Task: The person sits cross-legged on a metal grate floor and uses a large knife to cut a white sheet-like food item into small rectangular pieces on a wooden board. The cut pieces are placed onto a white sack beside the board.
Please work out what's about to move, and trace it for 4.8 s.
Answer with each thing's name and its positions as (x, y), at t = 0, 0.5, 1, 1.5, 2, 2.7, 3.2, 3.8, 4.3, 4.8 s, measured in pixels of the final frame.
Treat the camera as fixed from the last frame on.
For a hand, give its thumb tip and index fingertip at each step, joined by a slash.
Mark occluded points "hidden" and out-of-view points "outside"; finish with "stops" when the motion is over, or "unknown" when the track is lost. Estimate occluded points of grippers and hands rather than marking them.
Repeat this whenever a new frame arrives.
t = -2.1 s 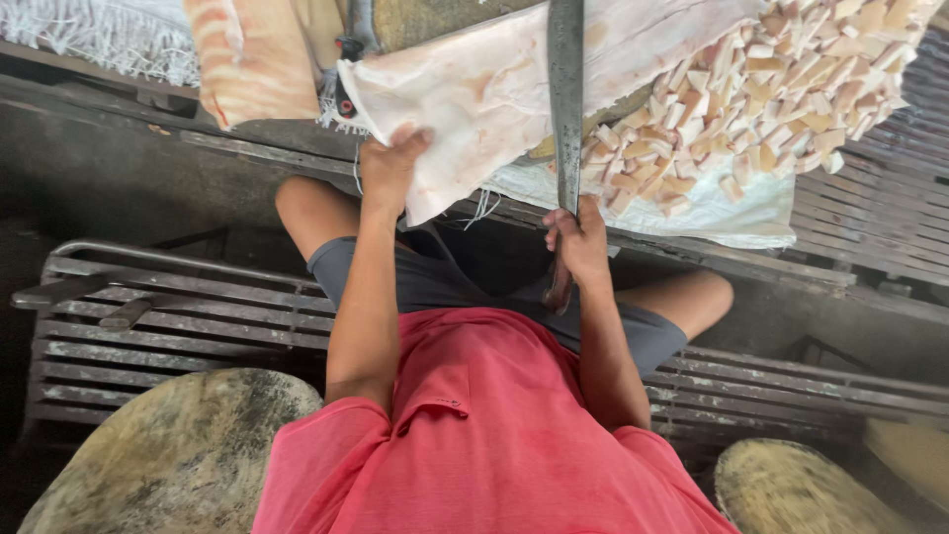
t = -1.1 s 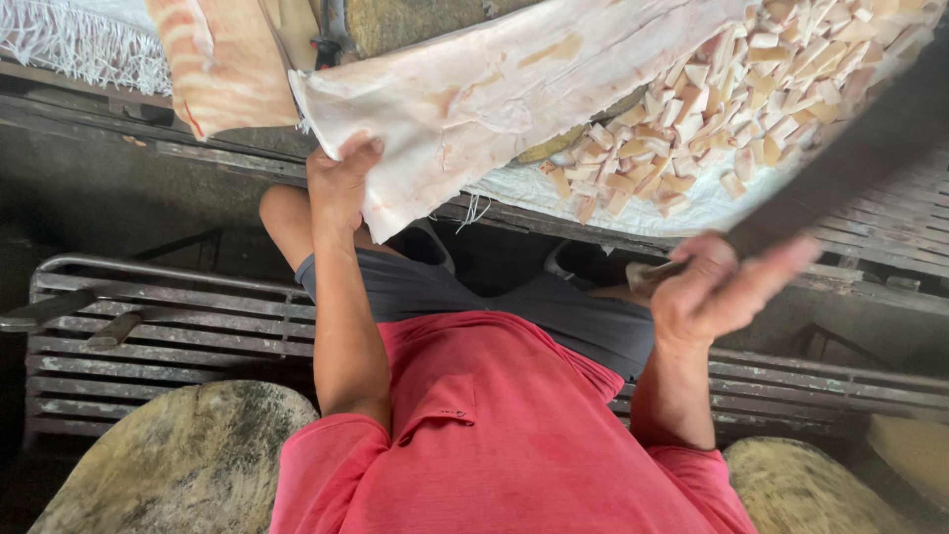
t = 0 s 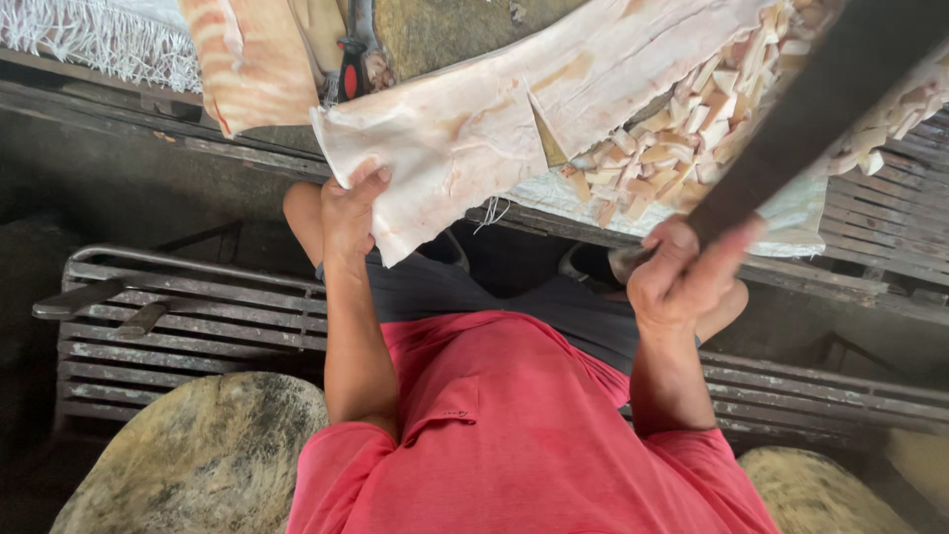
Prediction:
large machete knife: (793, 126) (594, 125) (673, 152) (686, 143) (646, 145) (549, 130) (566, 116) stops
large white pork skin sheet: (519, 107) (380, 130) (332, 17) stops
oblong pork skin piece: hidden (648, 53) (648, 53) (665, 68) (556, 98) (548, 104) (538, 106) (533, 102) stops
left hand: (386, 173)/(381, 156) (322, 113)/(309, 88) (477, 43)/outside (576, 71)/(570, 61) (442, 117)/(434, 100) (466, 124)/(445, 88) (488, 112)/(479, 94) (465, 112)/(460, 93) stops
right hand: (674, 242)/(734, 224) (604, 234)/(625, 186) (639, 242)/(676, 207) (648, 233)/(652, 216) (634, 246)/(667, 205) (578, 232)/(589, 186) (589, 222)/(602, 174) (582, 223)/(603, 174) (573, 217)/(590, 172) (579, 220)/(598, 173)

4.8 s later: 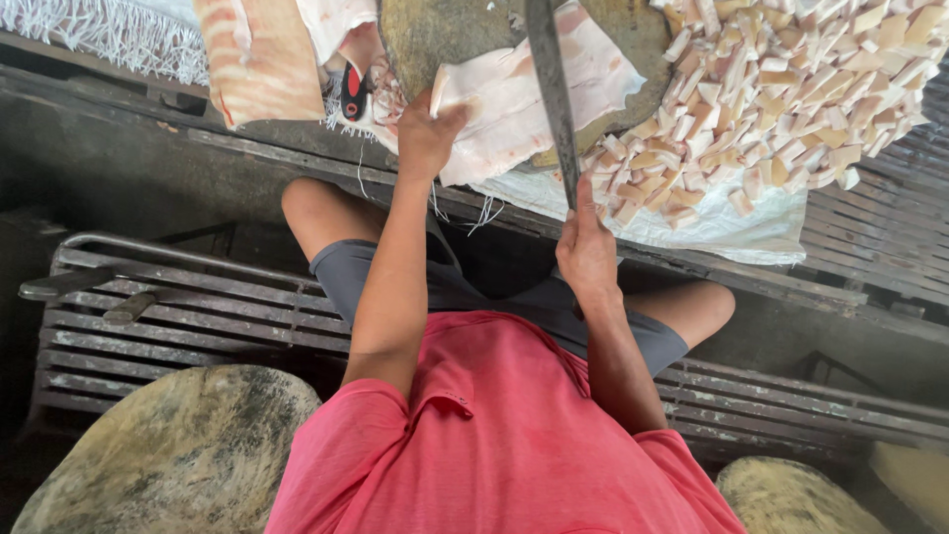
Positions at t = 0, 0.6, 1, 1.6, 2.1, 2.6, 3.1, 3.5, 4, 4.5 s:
large machete knife: (558, 111) (697, 103) (548, 127) (587, 114) (607, 117) (557, 110) (855, 144) (587, 107) (558, 106) (585, 79)
oblong pork skin piece: (526, 92) (530, 95) (493, 111) (488, 122) (517, 105) (517, 108) (519, 103) (513, 122) (497, 111) (519, 91)
left hand: (467, 108)/(457, 94) (465, 110)/(458, 95) (461, 111)/(456, 94) (496, 116)/(497, 103) (489, 103)/(449, 67) (495, 86)/(477, 68) (481, 96)/(464, 74) (485, 98)/(479, 84) (469, 80)/(462, 68) (499, 65)/(493, 48)
right hand: (572, 219)/(591, 173) (648, 220)/(697, 185) (578, 237)/(589, 188) (604, 223)/(621, 172) (610, 217)/(630, 171) (579, 215)/(592, 167) (701, 224)/(772, 210) (606, 216)/(622, 167) (582, 217)/(594, 170) (597, 181)/(609, 128)

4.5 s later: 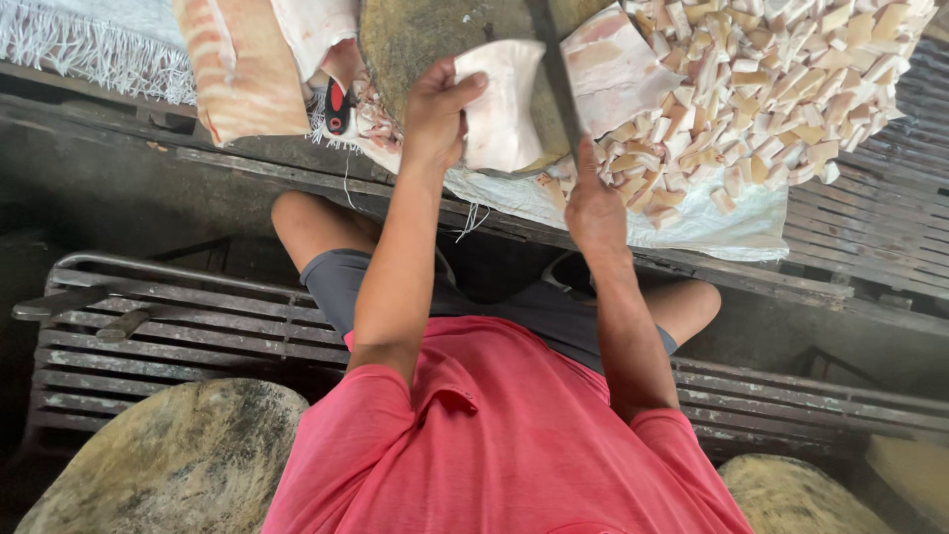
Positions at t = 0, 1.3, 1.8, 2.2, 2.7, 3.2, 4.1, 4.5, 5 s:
large machete knife: (562, 92) (584, 97) (508, 120) (585, 129) (618, 172) (615, 151) (606, 131) (639, 145) (660, 179)
oblong pork skin piece: (498, 107) (498, 111) (510, 110) (526, 110) (548, 67) (506, 100) (490, 146) hidden hidden
small square pork skin piece: (615, 70) (615, 70) (615, 70) (615, 70) (615, 70) (615, 70) (615, 70) (615, 70) (637, 65)
left hand: (478, 82)/(472, 66) (473, 105)/(457, 79) (436, 130)/(423, 112) (526, 122)/(488, 91) (563, 110)/(520, 57) (519, 89)/(492, 48) (500, 137)/(490, 102) outside (592, 75)/(575, 48)
right hand: (579, 190)/(588, 139) (590, 214)/(609, 167) (542, 234)/(545, 185) (580, 233)/(601, 193) (614, 260)/(635, 223) (603, 242)/(631, 195) (591, 230)/(621, 183) (615, 237)/(646, 192) (631, 257)/(665, 219)

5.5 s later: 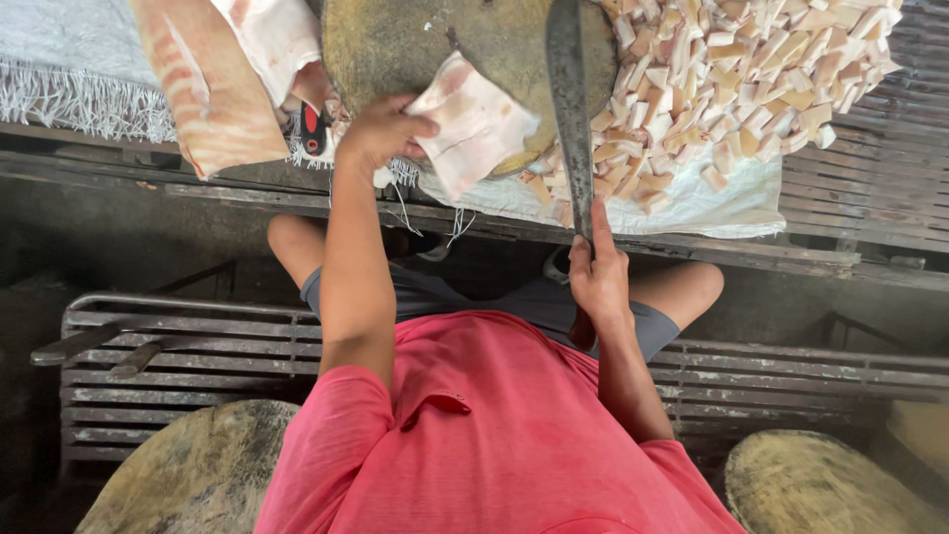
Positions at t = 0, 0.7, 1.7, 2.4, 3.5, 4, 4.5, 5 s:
large machete knife: (574, 141) (497, 119) (522, 119) (510, 120) (710, 89) (657, 84) (562, 109) (547, 137)
small square pork skin piece: (472, 125) (456, 140) (449, 123) (403, 140) (435, 131) (435, 126) (445, 129) (481, 103)
left hand: (434, 125)/(433, 110) (439, 119)/(427, 122) (454, 109)/(431, 99) (430, 133)/(425, 107) (424, 133)/(405, 111) (422, 133)/(396, 106) (446, 149)/(418, 117) (526, 106)/(461, 64)
right hand: (581, 240)/(604, 196) (539, 221)/(541, 174) (559, 221)/(563, 169) (546, 228)/(553, 177) (581, 214)/(596, 170) (618, 227)/(664, 180) (586, 229)/(601, 181) (574, 235)/(583, 189)

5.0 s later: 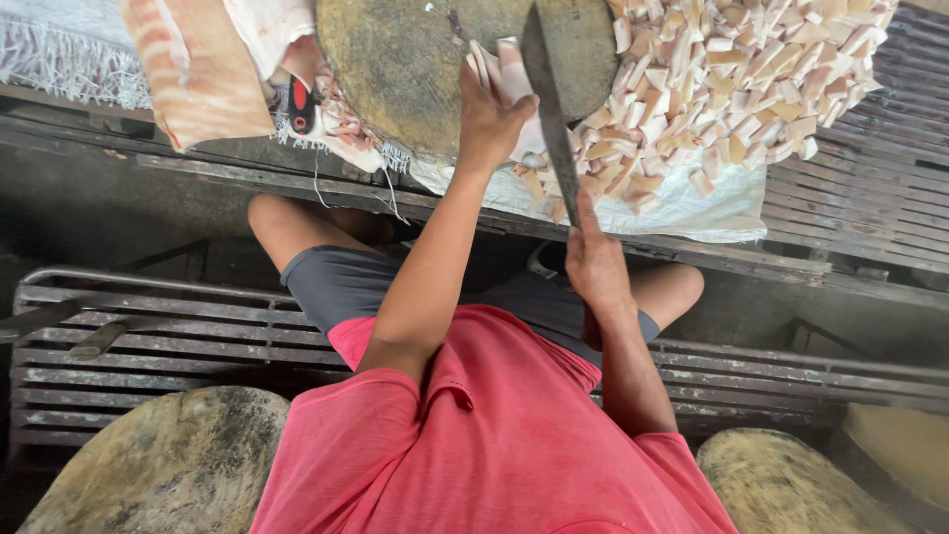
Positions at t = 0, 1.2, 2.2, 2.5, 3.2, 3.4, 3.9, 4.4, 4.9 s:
large machete knife: (555, 133) (539, 123) (575, 122) (608, 131) (584, 111) (625, 118) (705, 116) (629, 89) (532, 114)
small square pork skin piece: (507, 92) (416, 29) (497, 79) (496, 36) (445, 74) (467, 75) (610, 69) hidden hidden
left hand: (534, 100)/(471, 52) (464, 56)/(404, 20) (519, 82)/(457, 13) (498, 57)/(465, 20) (452, 76)/(446, 40) (467, 75)/(466, 42) (612, 76)/(611, 40) outside (303, 43)/(255, 27)
right hand: (574, 233)/(587, 188) (552, 239)/(569, 198) (578, 230)/(599, 184) (588, 241)/(615, 198) (610, 221)/(622, 175) (616, 228)/(643, 189) (662, 218)/(706, 181) (602, 202)/(635, 154) (538, 207)/(555, 159)

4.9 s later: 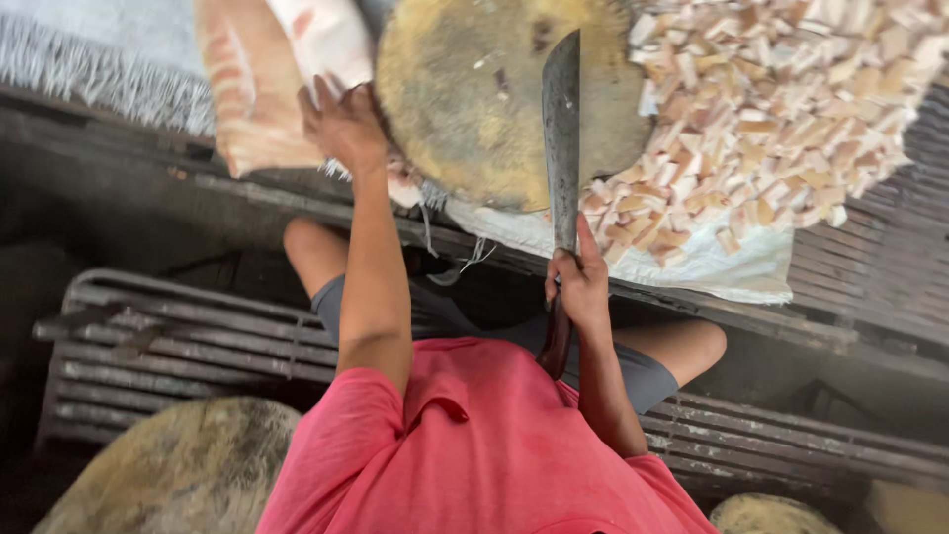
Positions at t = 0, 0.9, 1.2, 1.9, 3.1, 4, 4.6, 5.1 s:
large machete knife: (562, 171) (541, 149) (686, 169) (636, 190) (546, 175) (584, 180) (620, 158) (532, 170)
large white pork skin sheet: (323, 42) (402, 70) (609, 11) (575, 121) (523, 133) (521, 142) (508, 146) (465, 178)
left hand: (363, 95)/(324, 80) (381, 1)/outside (517, 15)/(535, 6) (555, 128)/(527, 120) (488, 167)/(457, 111) (482, 175)/(461, 127) (479, 201)/(452, 149) (458, 203)/(443, 153)
right hand: (561, 256)/(581, 213) (541, 246)/(563, 199) (640, 270)/(682, 229) (615, 276)/(643, 240) (566, 278)/(580, 240) (585, 289)/(608, 248) (608, 264)/(643, 231) (560, 273)/(568, 225)

